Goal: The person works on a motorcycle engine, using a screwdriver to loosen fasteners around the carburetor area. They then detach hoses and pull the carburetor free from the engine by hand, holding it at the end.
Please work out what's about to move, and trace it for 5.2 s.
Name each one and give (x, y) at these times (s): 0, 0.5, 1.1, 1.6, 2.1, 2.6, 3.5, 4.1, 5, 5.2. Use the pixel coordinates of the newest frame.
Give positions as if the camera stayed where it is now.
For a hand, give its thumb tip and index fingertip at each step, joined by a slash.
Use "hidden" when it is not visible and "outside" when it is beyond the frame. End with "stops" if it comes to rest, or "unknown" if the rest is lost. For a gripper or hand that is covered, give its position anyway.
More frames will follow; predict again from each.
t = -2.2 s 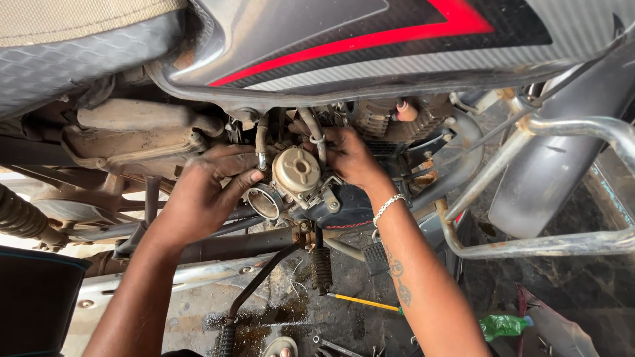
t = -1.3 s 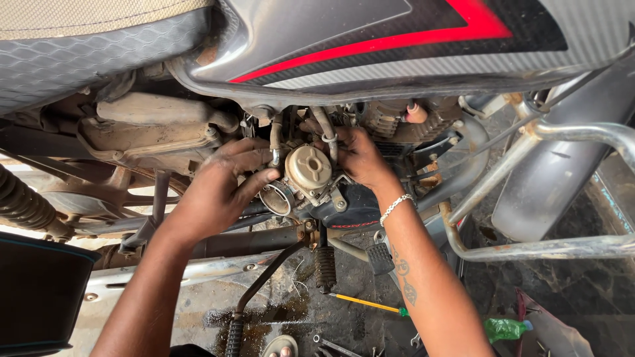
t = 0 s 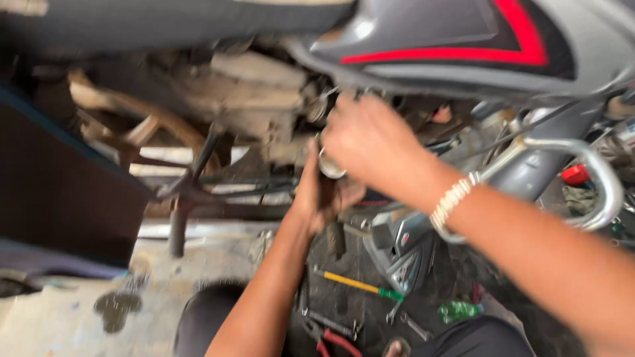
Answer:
metal carburetor: (335, 169) (330, 162) (332, 161) (334, 167) (340, 153) (330, 162) (340, 151) (347, 166) (345, 157) (347, 156)
left hand: (307, 146)/(350, 159) (306, 137)/(349, 154) (305, 135)/(347, 155) (310, 141)/(348, 158) (305, 138)/(343, 155) (305, 146)/(342, 155) (326, 154)/(288, 143) (343, 172)/(324, 163) (336, 190)/(323, 157) (337, 189)/(322, 155)
right hand: (341, 151)/(349, 147) (337, 145)/(344, 137) (338, 139)/(342, 132) (327, 140)/(330, 129) (359, 137)/(356, 130) (305, 131)/(311, 113) (330, 172)/(356, 130) (332, 205)/(357, 157) (337, 205)/(349, 157) (338, 205)/(350, 158)

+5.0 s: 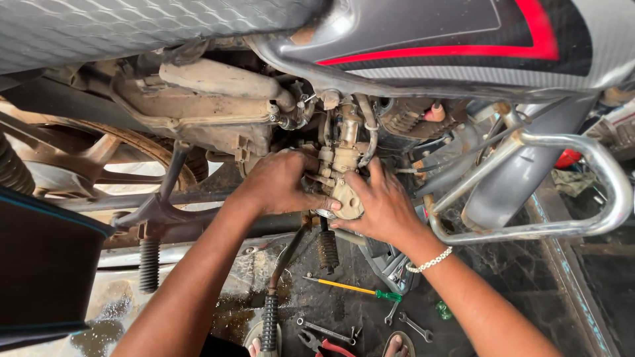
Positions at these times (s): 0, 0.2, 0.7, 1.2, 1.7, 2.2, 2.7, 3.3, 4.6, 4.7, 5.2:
black rubber hose: hidden hidden hidden hidden hidden hidden (299, 168) (299, 159) (292, 130) stops
left hand: (335, 216)/(317, 173) (337, 214)/(316, 171) (346, 213)/(314, 178) (368, 216)/(335, 194) (349, 211)/(325, 193) (355, 211)/(335, 199) (322, 203)/(288, 215) (294, 179)/(279, 176) (336, 162)/(310, 165) (320, 170)/(306, 150) (335, 147)/(323, 136)
right hand: (336, 228)/(347, 173) (337, 227)/(348, 173) (340, 225)/(351, 173) (348, 222)/(356, 177) (332, 219)/(346, 147) (338, 214)/(333, 157) (327, 211)/(337, 148) (324, 215)/(346, 166) (343, 218)/(357, 170) (346, 220)/(358, 170) (347, 222)/(355, 170)

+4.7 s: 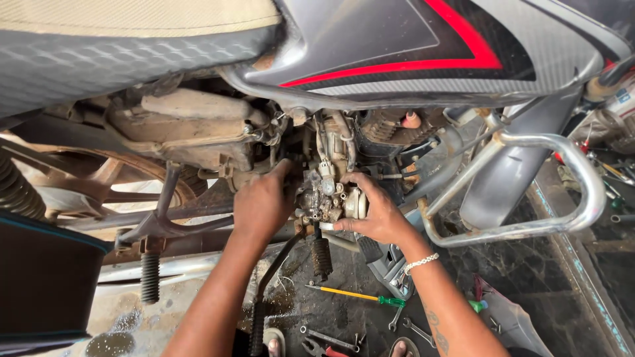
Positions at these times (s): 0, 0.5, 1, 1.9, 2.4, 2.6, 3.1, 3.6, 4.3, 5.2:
metal carburetor: (333, 188) (336, 190) (336, 193) (331, 177) (332, 178) (333, 180) (321, 183) (327, 177) (312, 189) (333, 204)
left hand: (306, 181)/(293, 163) (317, 159)/(307, 149) (325, 160)/(313, 162) (317, 152)/(320, 153) (317, 152)/(318, 152) (315, 152)/(316, 150) (281, 129)/(281, 124) (292, 151)/(276, 141) (252, 165)/(268, 144) (336, 186)/(326, 169)
right hand: (335, 227)/(344, 179) (337, 229)/(342, 178) (328, 223)/(361, 196) (342, 186)/(354, 173) (335, 185)/(343, 169) (335, 188)/(343, 171) (323, 209)/(338, 180) (336, 194)/(353, 170) (311, 218)/(333, 177) (322, 214)/(354, 177)

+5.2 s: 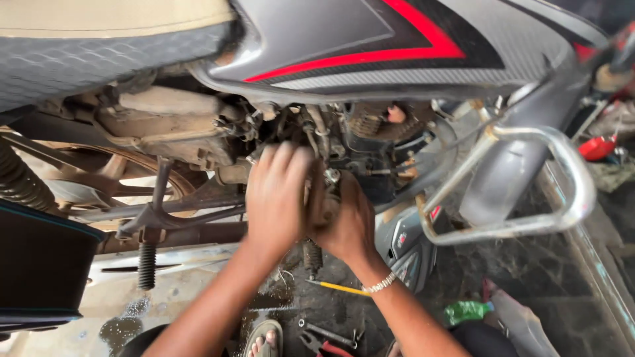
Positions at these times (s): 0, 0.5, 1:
metal carburetor: (317, 200) (333, 211) (317, 266)
left hand: (317, 183)/(305, 166) (314, 156)/(310, 146) (305, 135)/(296, 126)
right hand: (308, 210)/(339, 174) (315, 224)/(347, 188) (305, 293)/(334, 241)

